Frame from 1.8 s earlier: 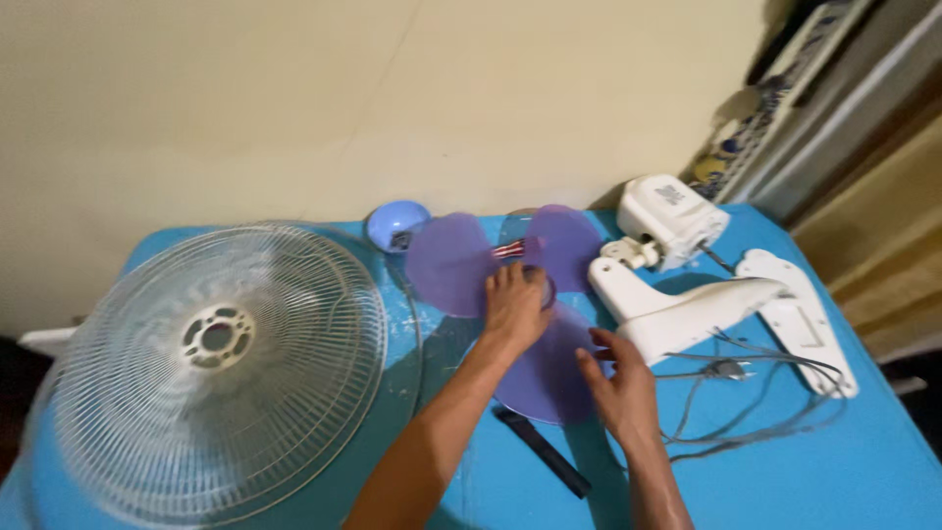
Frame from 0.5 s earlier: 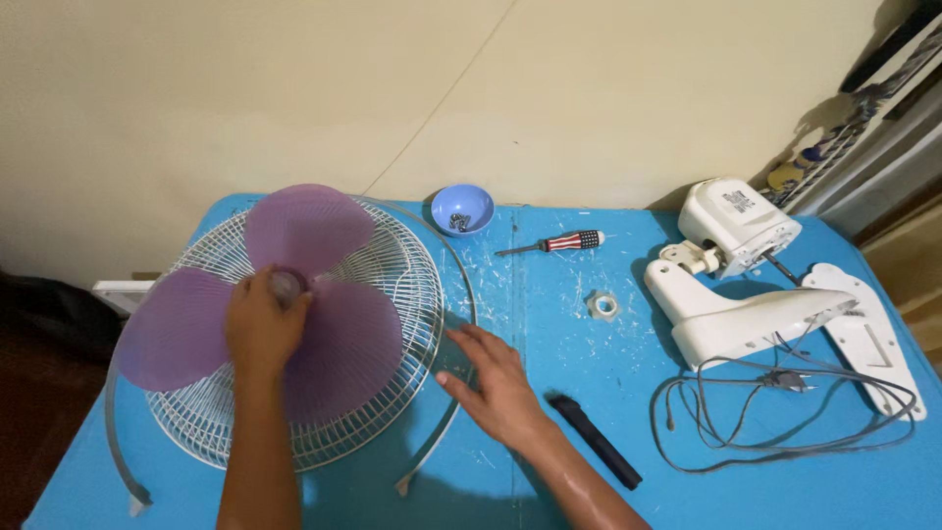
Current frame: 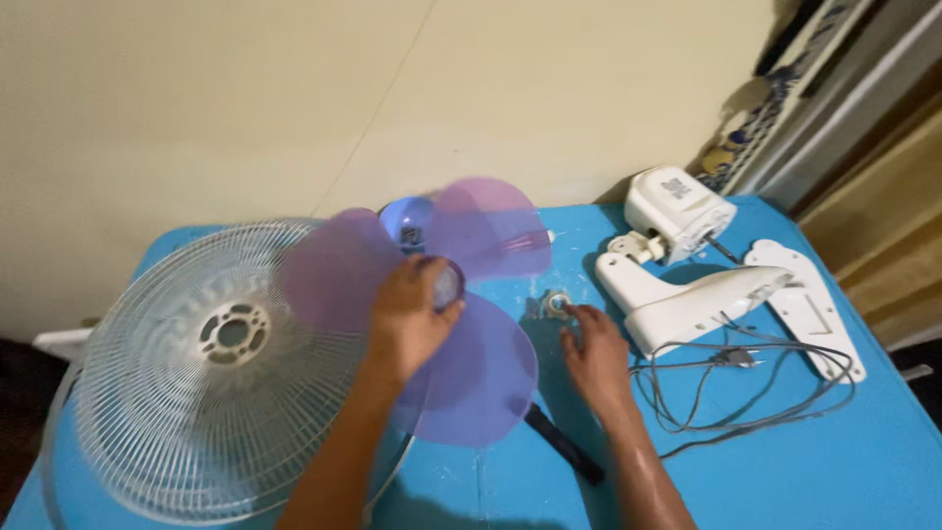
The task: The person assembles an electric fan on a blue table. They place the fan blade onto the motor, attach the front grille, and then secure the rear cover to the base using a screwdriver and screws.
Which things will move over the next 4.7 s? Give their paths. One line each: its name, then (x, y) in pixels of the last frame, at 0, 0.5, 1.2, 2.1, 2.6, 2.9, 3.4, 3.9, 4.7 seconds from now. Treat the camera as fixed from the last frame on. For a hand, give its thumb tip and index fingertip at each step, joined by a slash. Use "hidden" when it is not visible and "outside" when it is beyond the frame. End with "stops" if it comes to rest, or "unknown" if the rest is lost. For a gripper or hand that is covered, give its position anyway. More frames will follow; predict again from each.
purple three-blade fan propeller: (437, 284) (477, 263) (219, 317) (244, 316) (233, 310) stops
white plastic lock nut: (556, 303) (556, 303) hidden (271, 342) (274, 332) stops
black utility knife: (564, 443) (564, 443) (564, 443) (564, 443) (564, 443) (564, 443) (528, 399) (480, 238) (502, 223)
white fan base with motor: (665, 283) (665, 283) (665, 283) (665, 283) (665, 283) (665, 283) (665, 283) (665, 283) (675, 255)
left hand: (459, 303)/(442, 259) (501, 284)/(494, 242) (235, 325)/(199, 295) (224, 364)/(179, 329) (433, 359)/(424, 326) (478, 359)/(476, 330) (424, 399)/(434, 383) (463, 303)/(462, 282) (558, 291)/(546, 266)
right hand: (564, 332)/(569, 308) (601, 331)/(616, 301) (542, 302)/(542, 282) (258, 372)/(249, 337) (455, 353)/(461, 327) (532, 386)/(530, 362) (529, 418)/(526, 373) (491, 252)/(482, 230) (591, 274)/(624, 235)

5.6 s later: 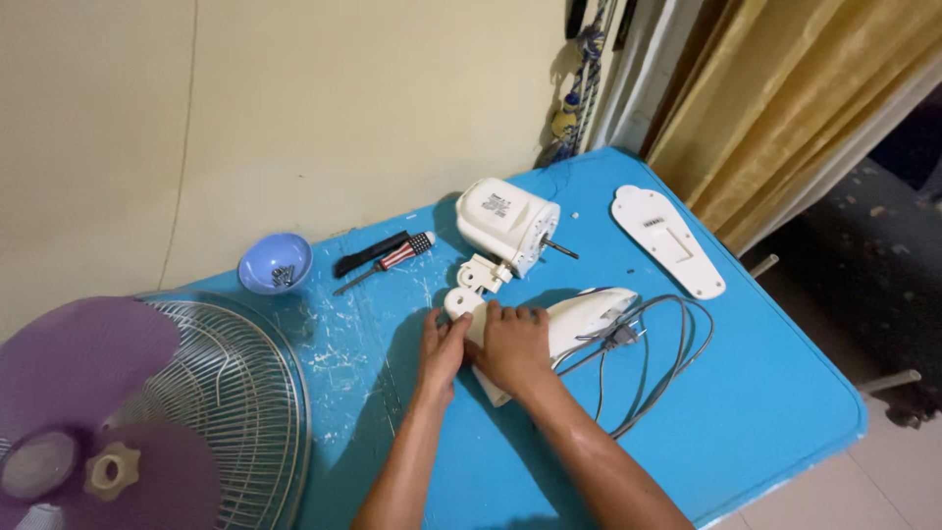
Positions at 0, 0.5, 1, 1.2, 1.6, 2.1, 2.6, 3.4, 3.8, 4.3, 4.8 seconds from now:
white fan base with motor: (500, 294) (517, 316) (526, 314) (526, 317) (515, 311) (514, 317) (505, 318) stops
gray power cord with plug: (640, 358) (613, 388) (611, 405) (610, 408) (589, 412) (609, 425) (598, 421) (704, 420) (684, 420) (693, 428) (692, 429)
left hand: (465, 318)/(439, 306) (533, 384)/(517, 326) (495, 362)/(497, 320) (491, 365)/(494, 323) (484, 360)/(492, 320) (487, 368)/(480, 321) (526, 441)/(499, 400) (683, 467)/(651, 425) (598, 389)/(583, 365) (582, 352)/(581, 341) (572, 363)/(572, 367)
right hand: (466, 347)/(495, 305) (640, 364)/(650, 344) (606, 490)/(603, 437) (612, 523)/(598, 467) (602, 513)/(588, 491) (648, 466)/(646, 444) (657, 377)/(685, 335) (596, 372)/(622, 327) (627, 343)/(619, 333) (645, 328)/(630, 318) (642, 324)/(626, 311)

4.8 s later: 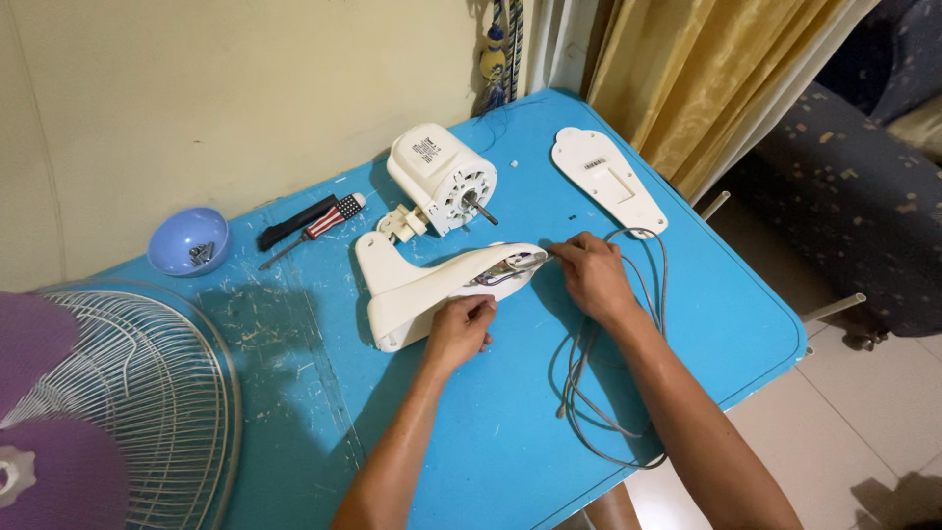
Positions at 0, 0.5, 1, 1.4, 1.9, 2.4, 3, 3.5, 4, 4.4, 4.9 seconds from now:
white base cover plate: (608, 181) (608, 181) (608, 181) (608, 181) (598, 170) (597, 165) (625, 124) (594, 173) (563, 198) (562, 220) (562, 220)
gray power cord with plug: (606, 361) (607, 360) (607, 359) (595, 362) (599, 356) (599, 356) (599, 356) (599, 356) (594, 359) (588, 387) (589, 375)
left hand: (494, 305)/(498, 308) (529, 320)/(524, 302) (421, 317)/(417, 303) (392, 327)/(385, 303) (359, 339)/(335, 309) (369, 336)/(350, 313) (368, 344)/(350, 339) (528, 307)/(520, 274) (497, 329)/(472, 326) (420, 342)/(415, 333) (448, 329)/(455, 340)
right hand: (564, 260)/(550, 248) (559, 260)/(550, 250) (553, 268)/(543, 254) (554, 269)/(543, 257) (610, 215)/(635, 181) (602, 202)/(650, 165) (628, 201)/(660, 163) (610, 231)/(643, 183) (589, 245)/(609, 199) (530, 341)/(532, 311) (506, 315)/(508, 291)

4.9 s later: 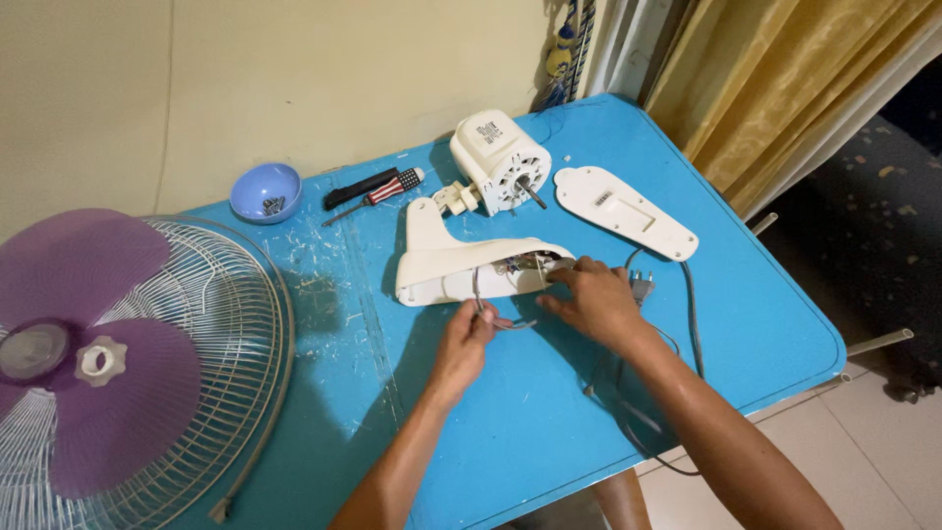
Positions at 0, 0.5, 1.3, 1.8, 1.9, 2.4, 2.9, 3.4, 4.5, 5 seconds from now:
gray power cord with plug: (626, 368) (621, 365) (621, 361) (572, 339) (569, 341) (570, 361) (512, 391) (513, 388) (356, 414) (367, 404)
thin gray pull string: (655, 331) (639, 329) (674, 259) (674, 248) (673, 236) (687, 269) stops
left hand: (490, 311)/(495, 322) (472, 303)/(479, 325) (464, 329)/(471, 334) (397, 309)/(411, 307) (392, 308)/(405, 302) (396, 295)/(380, 289) (404, 294)/(398, 284) (402, 304)/(400, 288) (398, 296)/(400, 290) (404, 292)/(403, 270)
right hand: (548, 304)/(552, 281) (577, 279)/(570, 278) (730, 297)/(691, 257) (677, 246)/(669, 239) (673, 239)/(667, 224) (594, 327)/(582, 305) (531, 392)/(516, 373) (610, 389)/(613, 343) (366, 405)/(354, 362) (392, 502)/(371, 469)

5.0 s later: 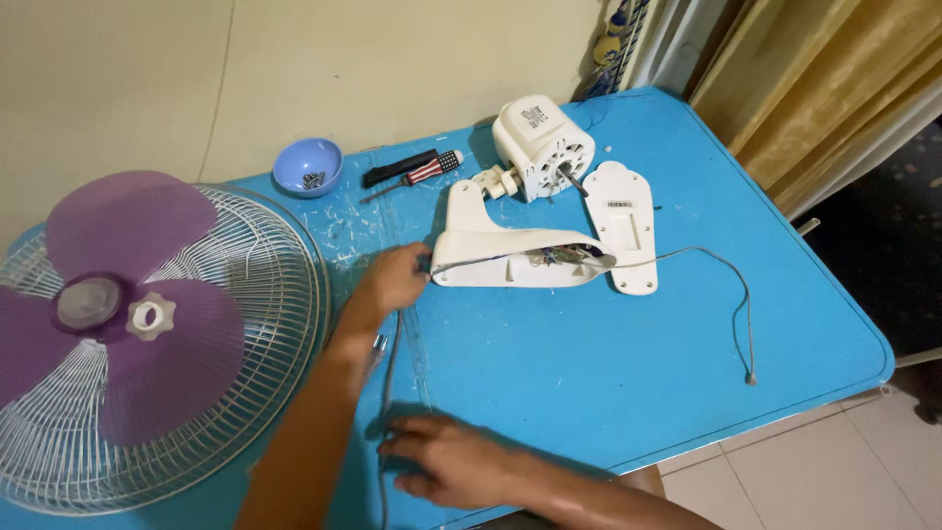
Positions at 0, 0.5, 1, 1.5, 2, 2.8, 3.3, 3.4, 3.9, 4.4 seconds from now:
white base cover plate: (621, 227) (617, 225) (615, 227) (647, 311) (565, 361) (463, 382) (454, 368) stops
gray power cord with plug: (389, 383) (320, 360) stops
small blue bowl of screws: (308, 168) (308, 168) (308, 168) (308, 168) (308, 168) (288, 181) (293, 176) (293, 178) (392, 260) (567, 329)
left hand: (428, 275)/(428, 253) (431, 277)/(422, 245) (449, 277)/(412, 229) (430, 273)/(423, 234) (420, 282)/(403, 245) (300, 203)/(286, 211) (294, 196)/(286, 201) (294, 194)/(288, 203) (362, 285)/(358, 268) (470, 317)/(480, 300)
right hand: (407, 481)/(388, 447) (636, 278)/(634, 259) (599, 293)/(651, 245) (676, 395)/(708, 338) (619, 465)/(609, 389) (510, 414)/(504, 343) (378, 316)/(385, 261) (381, 312)/(390, 259) (432, 265)/(445, 229) (613, 338)/(614, 307)

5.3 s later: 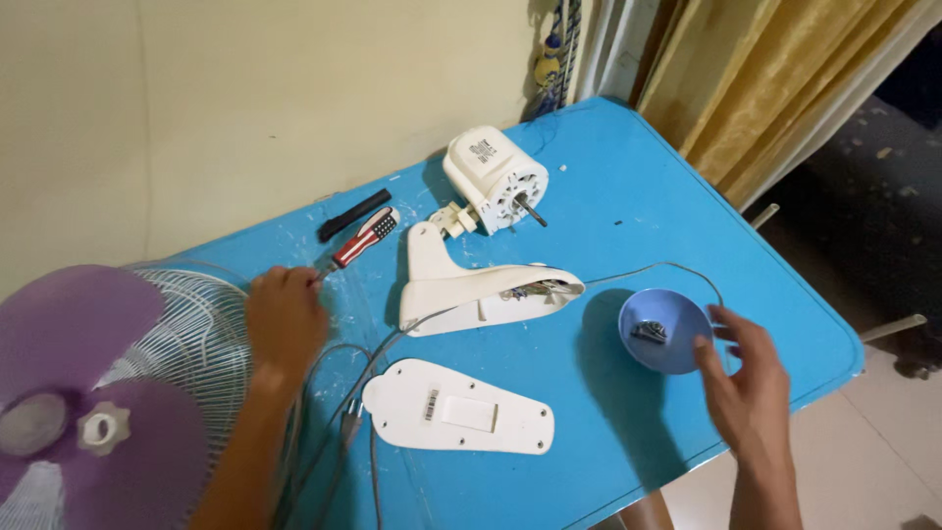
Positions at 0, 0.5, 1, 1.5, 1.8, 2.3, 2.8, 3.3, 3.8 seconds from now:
white base cover plate: (459, 409) (459, 409) (466, 396) (401, 350) (486, 390) (527, 343) (502, 328) (490, 317) (492, 309)
stars-and-stripes screwdriver: (358, 243) (518, 429) (590, 381) (595, 387) (591, 394) stops
left hand: (315, 283)/(313, 274) (466, 441)/(478, 415) (403, 419)/(379, 362) (368, 338)/(377, 321) (526, 353)/(541, 310) (471, 389)/(451, 348) (380, 351)/(368, 310) (404, 347)/(389, 278) (429, 343)/(408, 280)
right hand: (699, 335)/(716, 303) (526, 447)/(517, 408) (599, 403)/(604, 380) (553, 396)/(558, 355) (517, 386)/(514, 358) (568, 361)/(565, 348) (578, 323)/(580, 315) (569, 314)/(574, 307) (574, 302)/(572, 297)

